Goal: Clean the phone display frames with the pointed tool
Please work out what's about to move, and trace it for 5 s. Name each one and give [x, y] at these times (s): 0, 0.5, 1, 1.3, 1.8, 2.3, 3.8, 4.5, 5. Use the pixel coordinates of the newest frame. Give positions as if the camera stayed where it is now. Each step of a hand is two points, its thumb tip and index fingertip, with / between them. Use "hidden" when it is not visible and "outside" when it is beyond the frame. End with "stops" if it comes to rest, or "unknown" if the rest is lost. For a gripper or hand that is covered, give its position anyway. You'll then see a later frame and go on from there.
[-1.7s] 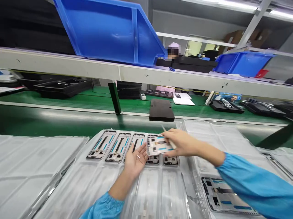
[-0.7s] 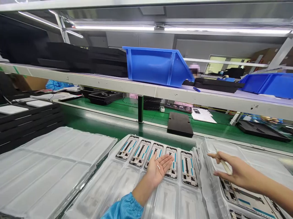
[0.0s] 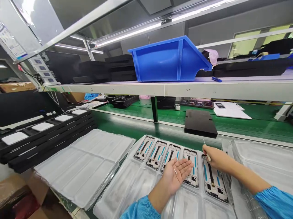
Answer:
phone display frame: [214, 179] [214, 179] [214, 179] [214, 179] [214, 179] [217, 177] [193, 155] [188, 155] [191, 158]
cream pointed tool: [207, 152] [207, 151] [205, 152] [207, 150] [207, 152] [209, 147] hidden [186, 177] [184, 178]
left hand: [177, 157]/[187, 159] [176, 157]/[186, 161] [177, 157]/[186, 160] [176, 156]/[186, 160] [178, 157]/[186, 159] [177, 156]/[184, 158] [173, 151]/[179, 152] [170, 150]/[182, 156] [174, 151]/[185, 157]
right hand: [211, 156]/[205, 156] [208, 157]/[205, 155] [206, 157]/[205, 156] [205, 158]/[204, 154] [205, 159]/[204, 154] [200, 153]/[205, 151] [199, 151]/[198, 147] [182, 177]/[181, 184] [184, 176]/[179, 179]

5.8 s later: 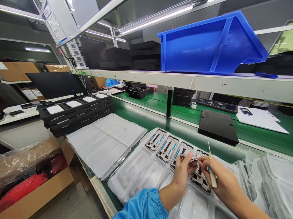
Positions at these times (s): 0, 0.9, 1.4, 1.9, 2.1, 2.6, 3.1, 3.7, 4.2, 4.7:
cream pointed tool: [212, 168] [210, 168] [210, 168] [210, 168] [211, 168] [210, 167] [207, 169] [202, 169] [199, 171] [209, 167]
left hand: [191, 152]/[188, 156] [194, 154]/[188, 157] [194, 154]/[189, 157] [193, 153]/[191, 157] [192, 153]/[191, 157] [192, 154]/[192, 155] [188, 149]/[195, 153] [188, 152]/[194, 150] [186, 151]/[194, 149] [182, 149]/[196, 153]
right hand: [203, 167]/[203, 172] [202, 166]/[202, 170] [203, 166]/[203, 171] [202, 166]/[201, 168] [202, 166]/[200, 167] [200, 165]/[201, 168] [197, 167]/[198, 171] [197, 170]/[196, 170] [193, 173]/[193, 168] [201, 165]/[192, 158]

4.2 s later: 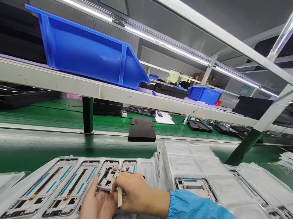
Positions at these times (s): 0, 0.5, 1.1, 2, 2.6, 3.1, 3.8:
phone display frame: [110, 178] [113, 184] [117, 178] [117, 181] [127, 174] [153, 173] [183, 172]
cream pointed tool: [120, 192] [124, 182] [118, 186] [123, 184] [138, 167] [151, 162] [166, 155]
left hand: [104, 176]/[116, 167] [97, 178]/[118, 170] [93, 179]/[115, 168] [94, 178]/[115, 170] [104, 177]/[119, 173] [105, 178]/[118, 178] [105, 179]/[116, 180]
right hand: [112, 201]/[111, 194] [115, 185]/[106, 184] [112, 191]/[109, 197] [115, 185]/[108, 183] [132, 187]/[134, 171] unknown

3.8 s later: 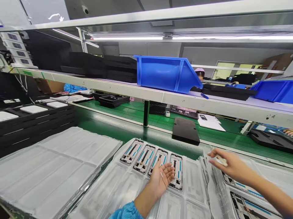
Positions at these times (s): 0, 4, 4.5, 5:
phone display frame: [176, 172] hidden hidden [172, 157]
cream pointed tool: [219, 159] hidden hidden [180, 150]

